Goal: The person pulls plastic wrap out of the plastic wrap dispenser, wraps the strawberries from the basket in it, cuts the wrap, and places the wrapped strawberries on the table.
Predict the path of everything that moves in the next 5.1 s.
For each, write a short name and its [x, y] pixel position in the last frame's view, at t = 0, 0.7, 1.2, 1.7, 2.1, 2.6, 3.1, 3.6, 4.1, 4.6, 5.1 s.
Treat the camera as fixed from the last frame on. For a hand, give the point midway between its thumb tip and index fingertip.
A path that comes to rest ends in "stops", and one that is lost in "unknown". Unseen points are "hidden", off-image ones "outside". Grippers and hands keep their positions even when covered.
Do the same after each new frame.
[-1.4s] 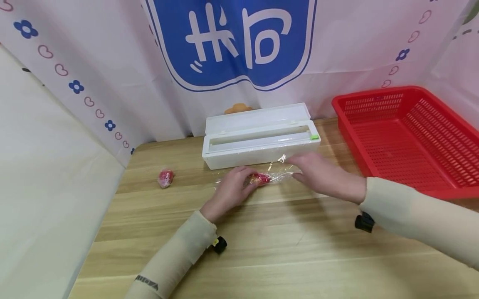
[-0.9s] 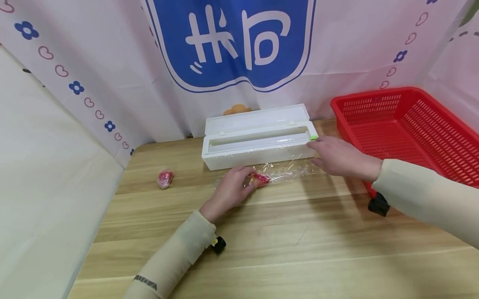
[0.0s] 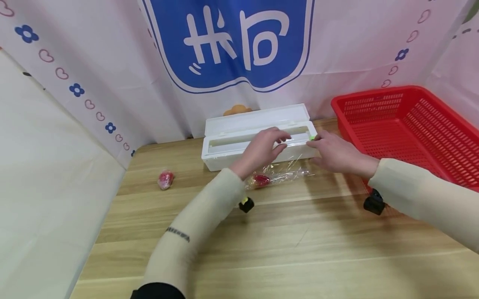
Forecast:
red and yellow strawberry: [260, 180] [260, 180] [260, 180] [260, 180] [260, 180] [260, 180] [260, 180] [260, 180] [259, 179] [260, 177] [265, 191]
clear plastic wrap sheet: [275, 172] [275, 172] [275, 172] [275, 172] [275, 172] [275, 172] [275, 172] [275, 172] [266, 175] [267, 174] [274, 188]
green slide cutter: [314, 138] [314, 137] hidden hidden hidden hidden hidden hidden [204, 153] stops
left hand: [282, 143] [309, 137] [304, 141] [301, 142] [300, 141] [254, 147] [201, 154] [205, 150] [252, 182] [254, 179] [259, 192]
right hand: [302, 153] [302, 152] [303, 152] [301, 152] [301, 152] [302, 153] [301, 154] [302, 154] [301, 154] [302, 150] [291, 173]

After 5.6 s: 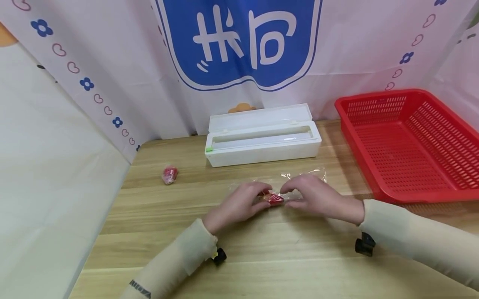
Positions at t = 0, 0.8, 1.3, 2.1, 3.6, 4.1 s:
red and yellow strawberry: [273, 199] [276, 207] [275, 203] [273, 198] [274, 179] [271, 177]
clear plastic wrap sheet: [284, 188] [277, 203] [278, 200] [275, 197] [278, 179] [274, 178]
left hand: [265, 198] [266, 203] [265, 203] [265, 199] [256, 179] [257, 179]
right hand: [275, 200] [274, 203] [272, 202] [269, 198] [267, 180] [264, 178]

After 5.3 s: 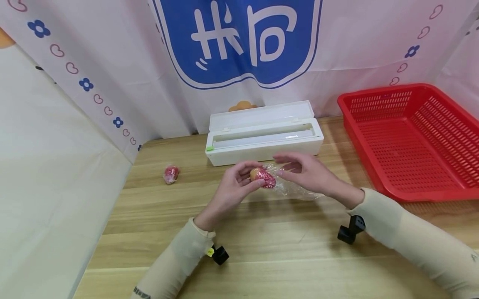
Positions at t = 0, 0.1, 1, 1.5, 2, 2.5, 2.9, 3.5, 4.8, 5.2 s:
clear plastic wrap sheet: [283, 184] [284, 184] [289, 197] [287, 197] [290, 200] [292, 206] [285, 207] [282, 203] [277, 203] [281, 189]
left hand: [257, 175] [258, 176] [262, 178] [259, 175] [261, 175] [266, 180] [266, 180] [260, 174] stops
right hand: [268, 165] [267, 169] [266, 176] [267, 177] [265, 183] [264, 185] [265, 180] [262, 176] [264, 186] [264, 190]

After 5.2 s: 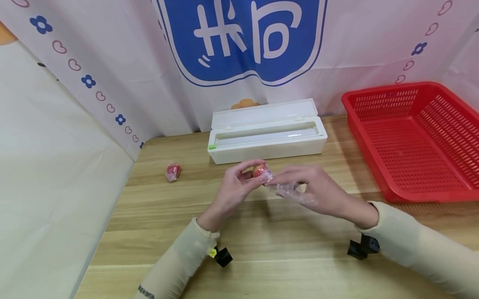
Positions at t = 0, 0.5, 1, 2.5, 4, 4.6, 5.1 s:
red and yellow strawberry: [262, 173] [272, 184] [275, 184] [272, 185] [272, 180] [270, 182] [272, 177]
clear plastic wrap sheet: [284, 189] [284, 176] [281, 179] [277, 175] [275, 177] stops
left hand: [260, 171] [270, 182] [271, 179] [267, 181] [268, 179] [264, 181] [262, 177]
right hand: [266, 189] [271, 177] [271, 176] [272, 164] [270, 167] [269, 171] [269, 167]

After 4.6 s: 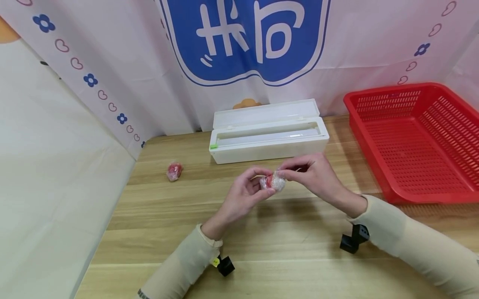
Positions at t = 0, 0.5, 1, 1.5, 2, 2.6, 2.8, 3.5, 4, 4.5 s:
red and yellow strawberry: [272, 182] [274, 177] [269, 175] [269, 178] [271, 182] [267, 173] [265, 172] stops
clear plastic wrap sheet: [275, 181] [275, 177] [269, 175] [269, 176] [271, 180] [268, 173] [267, 172] stops
left hand: [266, 181] [264, 177] [261, 169] [262, 167] [265, 172] [265, 175] [266, 175] [263, 172] [266, 173] [260, 169]

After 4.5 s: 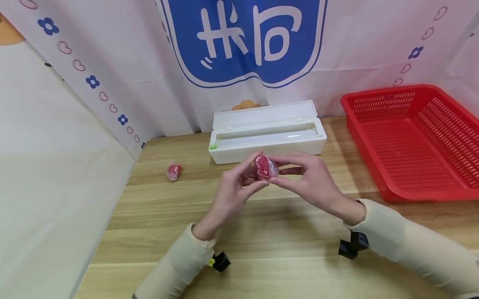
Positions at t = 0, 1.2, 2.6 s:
red and yellow strawberry: [266, 167] [209, 149] [196, 171]
clear plastic wrap sheet: [267, 167] [210, 150] [197, 171]
left hand: [259, 167] [203, 153] [187, 169]
right hand: [262, 170] [276, 139] [299, 147]

